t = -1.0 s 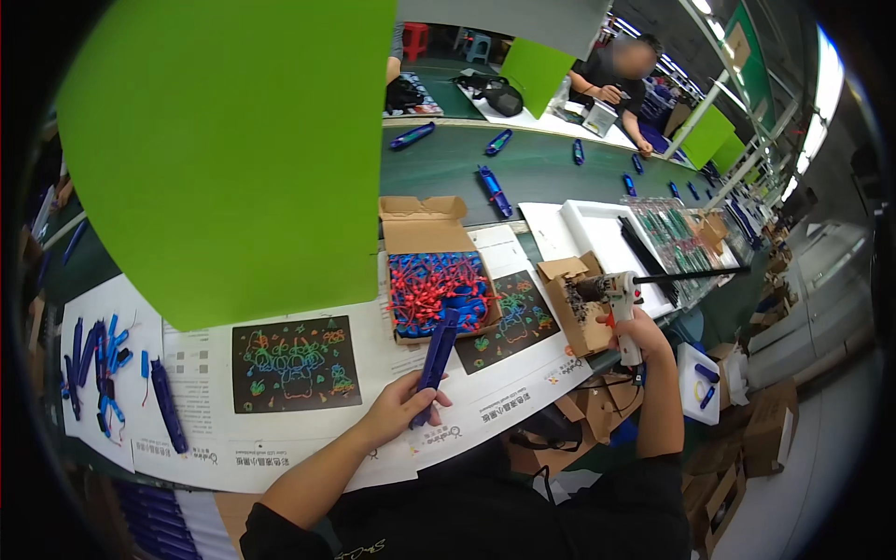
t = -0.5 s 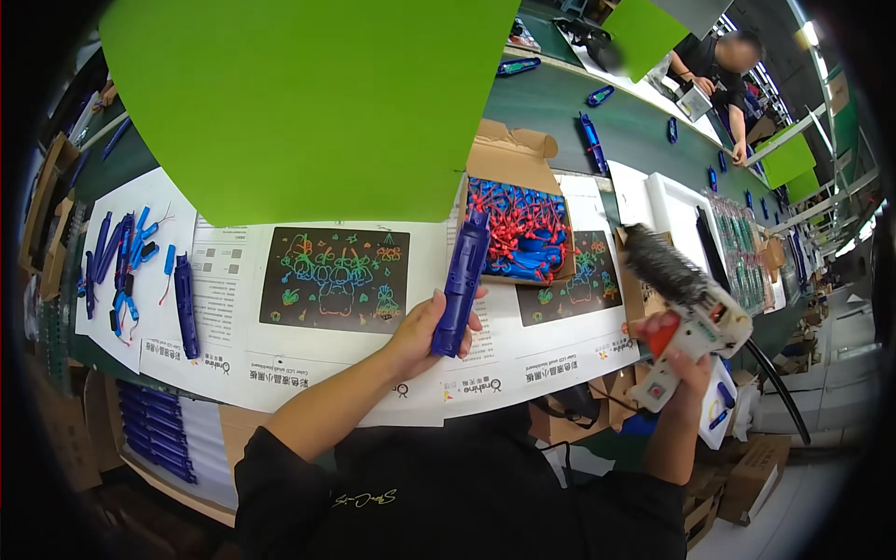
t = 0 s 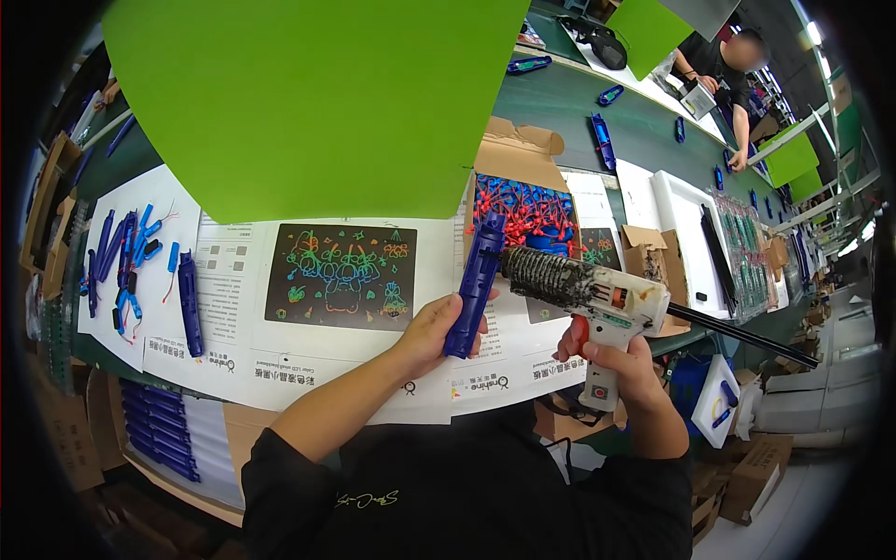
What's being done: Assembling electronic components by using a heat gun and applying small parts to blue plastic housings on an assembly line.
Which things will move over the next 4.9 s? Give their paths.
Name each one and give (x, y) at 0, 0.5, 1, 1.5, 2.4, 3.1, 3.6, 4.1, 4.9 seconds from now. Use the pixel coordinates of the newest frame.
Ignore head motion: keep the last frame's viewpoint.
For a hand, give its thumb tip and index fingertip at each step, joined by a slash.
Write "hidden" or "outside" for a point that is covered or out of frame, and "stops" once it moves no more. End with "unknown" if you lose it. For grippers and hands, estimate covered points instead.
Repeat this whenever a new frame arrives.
dark blue plastic housing: (476, 284) (476, 287) (475, 286) (478, 288) (423, 254) (439, 264) (326, 207) (424, 246) (413, 246)
white hot glue gun: (609, 301) (606, 313) (607, 314) (612, 294) (729, 298) (679, 314) stops
light blue battery with red wire: hidden hidden hidden hidden hidden hidden hidden (517, 253) (456, 312)
left hand: (454, 291)/(491, 294) (454, 293)/(488, 299) (450, 291)/(484, 300) (460, 296)/(488, 299) (396, 269)/(443, 256) (418, 277)/(457, 271) (292, 246)/(357, 206) (435, 256)/(447, 253) (450, 289)/(438, 264)
right hand: (587, 352)/(578, 333) (583, 362)/(577, 344) (586, 364)/(579, 343) (592, 341)/(584, 317) (721, 317)/(709, 299) (635, 267)/(635, 265) (559, 251)/(570, 249) (534, 270)/(543, 271) (458, 302)/(444, 281)

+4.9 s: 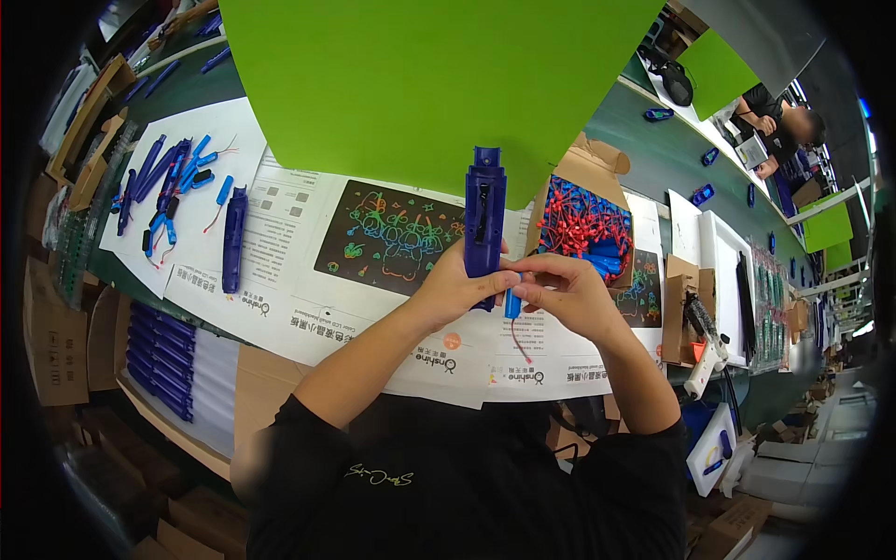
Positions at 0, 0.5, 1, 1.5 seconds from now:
dark blue plastic housing: (484, 227) (497, 239) (503, 249) (505, 246)
light blue battery with red wire: (514, 298) (547, 262) (511, 238) (504, 236)
left hand: (513, 275)/(503, 249) (489, 244)/(507, 257) (476, 242)/(514, 266) (496, 252)/(511, 262)
right hand: (518, 289)/(507, 266) (554, 252)/(547, 237) (517, 231)/(518, 215) (508, 239)/(506, 214)

